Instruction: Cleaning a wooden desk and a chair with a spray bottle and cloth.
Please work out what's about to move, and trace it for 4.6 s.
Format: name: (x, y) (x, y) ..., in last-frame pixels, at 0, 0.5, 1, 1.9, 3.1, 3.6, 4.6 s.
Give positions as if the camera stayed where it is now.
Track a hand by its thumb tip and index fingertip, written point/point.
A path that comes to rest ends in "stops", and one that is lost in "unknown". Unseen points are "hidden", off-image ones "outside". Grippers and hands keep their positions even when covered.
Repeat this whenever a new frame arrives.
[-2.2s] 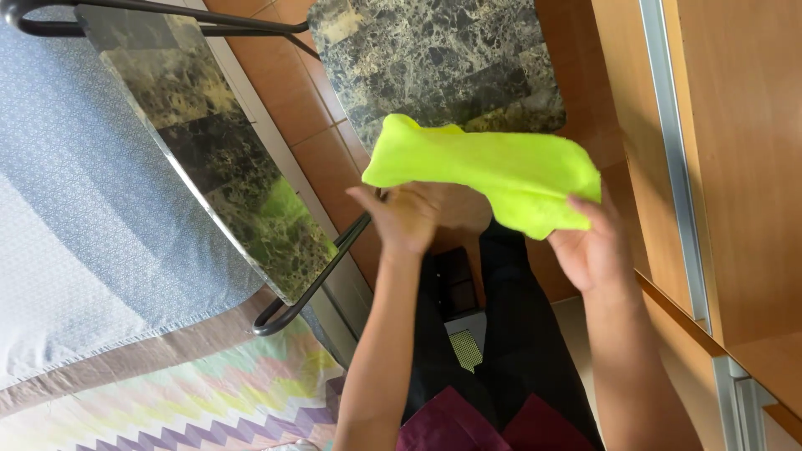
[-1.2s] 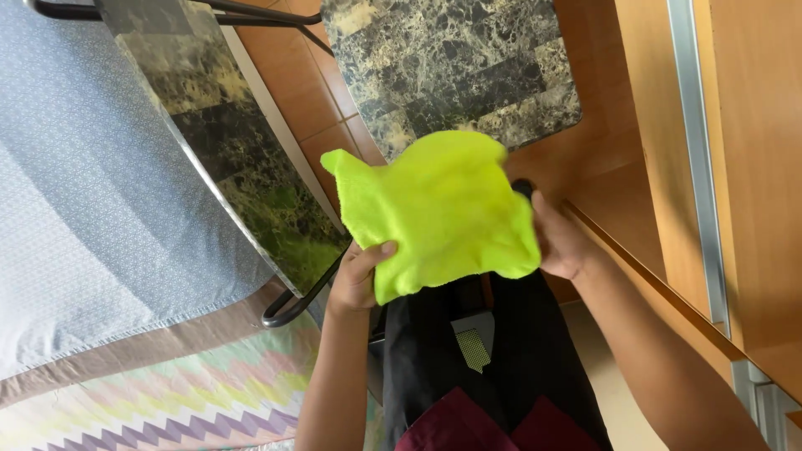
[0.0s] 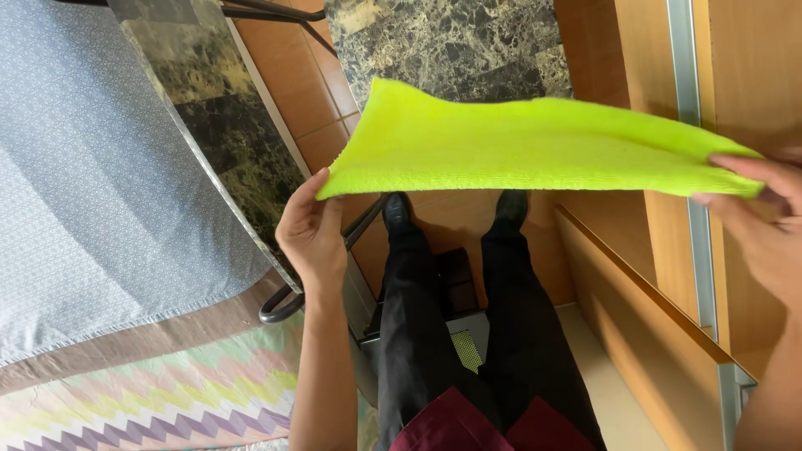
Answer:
neon yellow-green microfiber cloth: (526, 148) (539, 115) (487, 220) (461, 173) (483, 192) (504, 193) (542, 89)
left hand: (337, 195)/(322, 175) (317, 134)/(310, 135) (478, 217)/(477, 203) (393, 206)/(394, 195) (435, 199)/(444, 198) (433, 174)/(437, 155) (376, 130)/(359, 132)
right hand: (714, 196)/(719, 169) (750, 84)/(753, 80) (505, 227)/(496, 207) (529, 201)/(535, 186) (529, 185)/(509, 186) (566, 157)/(553, 140) (520, 145)/(530, 114)

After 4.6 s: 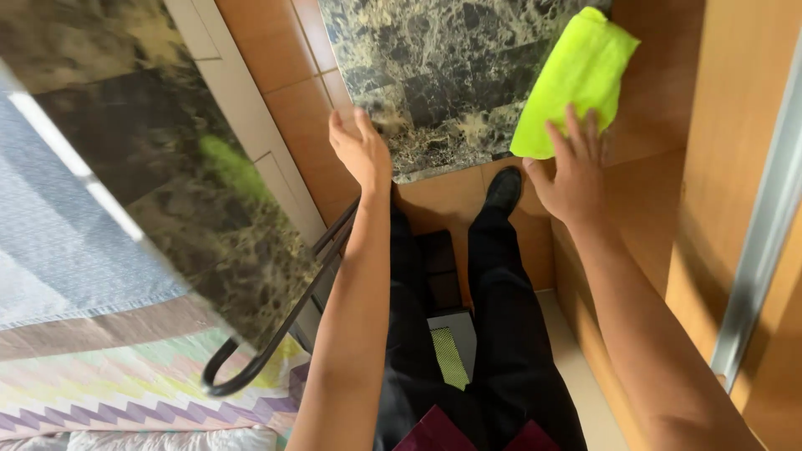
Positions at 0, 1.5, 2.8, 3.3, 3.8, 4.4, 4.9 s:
neon yellow-green microfiber cloth: (576, 83) outside outside (406, 20) (403, 114) (535, 167) (498, 101)
left hand: (361, 109)/(339, 107) (357, 102)/(360, 105) (354, 98)/(362, 99) (343, 112)/(350, 96) (321, 93)/(320, 77) (353, 81)/(346, 62) (354, 81)/(348, 62)
right hand: (538, 150)/(556, 112) outside outside (355, 28)/outside (382, 172)/(360, 132) (571, 170)/(552, 135) unknown

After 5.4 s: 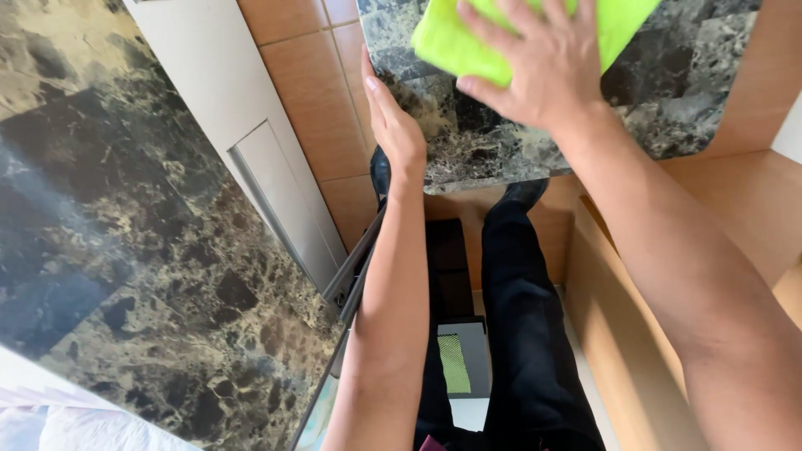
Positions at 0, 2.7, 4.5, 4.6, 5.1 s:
neon yellow-green microfiber cloth: (526, 31) (663, 83) hidden outside (458, 169)
left hand: (369, 79)/(366, 45) (406, 134)/(399, 102) (420, 117)/(416, 110) (414, 121)/(411, 107) (346, 286)/(340, 276)
right hand: (463, 75)/(477, 7) (651, 82)/(679, 23) unknown

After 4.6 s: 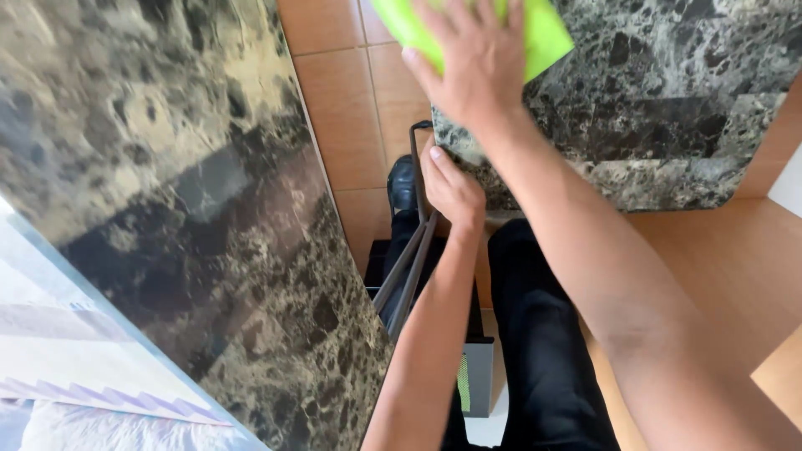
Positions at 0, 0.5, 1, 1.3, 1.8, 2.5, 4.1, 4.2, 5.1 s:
neon yellow-green microfiber cloth: (482, 31) (469, 200) outside outside outside outside outside outside (428, 205)
left hand: (436, 155)/(432, 140) (354, 299)/(348, 288) (201, 202)/(63, 104) (218, 216)/(179, 152) (230, 223)/(215, 182) (216, 231)/(162, 150) (267, 276)/(122, 125) (277, 228)/(193, 84) (303, 435)/(276, 374)
right hand: (408, 53)/(424, 1) (471, 228)/(445, 207) (393, 7)/outside outside outside outside outside (459, 64)/outside (432, 232)/(427, 207)

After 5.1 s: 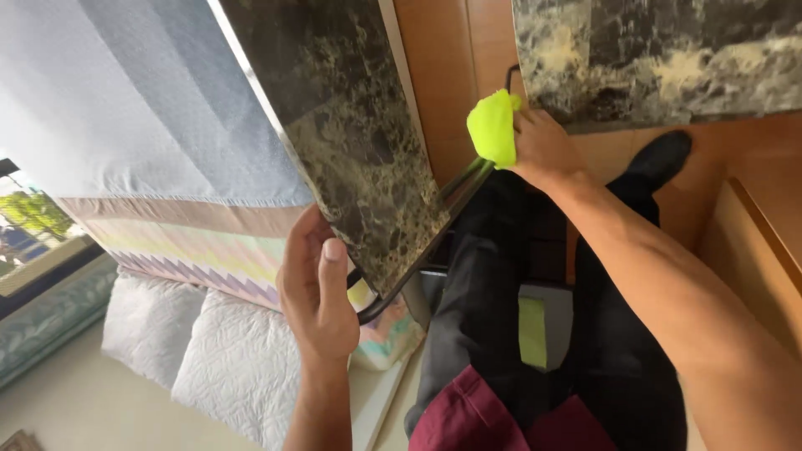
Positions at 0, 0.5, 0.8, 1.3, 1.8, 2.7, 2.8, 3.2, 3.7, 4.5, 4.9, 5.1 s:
neon yellow-green microfiber cloth: (494, 128) (490, 136) (468, 174) (466, 209) (347, 278) (347, 295) (365, 296) (435, 214) (358, 325) (363, 246) (389, 100) outside
left hand: (338, 243)/(328, 208) (345, 253)/(335, 217) (345, 248)/(334, 213) (322, 248)/(326, 211) (243, 268)/(261, 225) (373, 327)/(325, 293) (378, 314)/(343, 285) (449, 230)/(435, 202) (357, 338)/(344, 303) (328, 230)/(376, 152) (328, 51)/outside outside
right hand: (496, 156)/(492, 130) (485, 168)/(479, 149) (468, 218)/(450, 181) (444, 243)/(460, 204) (349, 332)/(334, 315) (326, 338)/(316, 279) (343, 308)/(348, 254) (347, 296)/(370, 216) (448, 252)/(438, 208) (438, 220)/(409, 173) (378, 240)/(416, 168) (389, 246)/(411, 179)

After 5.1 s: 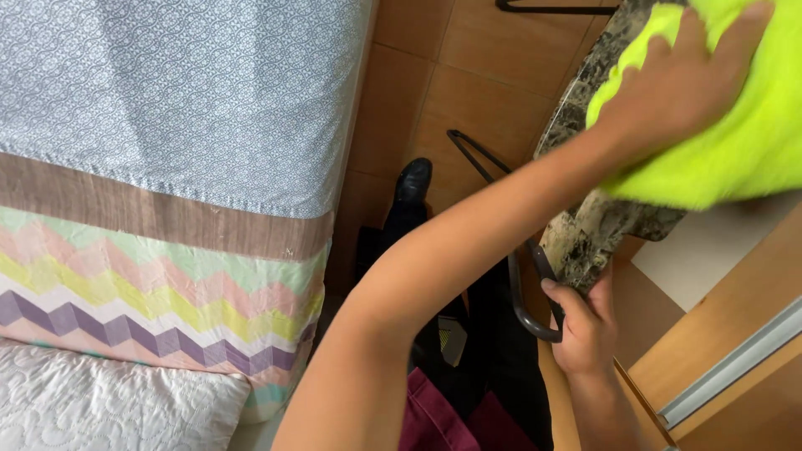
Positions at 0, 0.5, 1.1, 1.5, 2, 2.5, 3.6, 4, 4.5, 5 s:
neon yellow-green microfiber cloth: (708, 113) (706, 128) (621, 188) (671, 74) (607, 190) (556, 237) (665, 339) (589, 224) (609, 71) (602, 217)
left hand: (762, 26)/outside (747, 127)/(737, 42) (637, 185)/(641, 136) (665, 112)/(665, 42) (635, 231)/(613, 148) (563, 271)/(559, 210) (680, 357)/(675, 316) (599, 261)/(579, 223) (597, 275)/(567, 223) (586, 267)/(563, 225)
right hand: (564, 282)/(583, 233) (550, 291)/(571, 244) (538, 291)/(554, 262) (544, 289)/(568, 227) (620, 282)/(589, 220) (655, 274)/(622, 201) (669, 337)/(649, 287) (594, 266)/(592, 207) (665, 30)/(659, 15) (578, 253)/(604, 212)

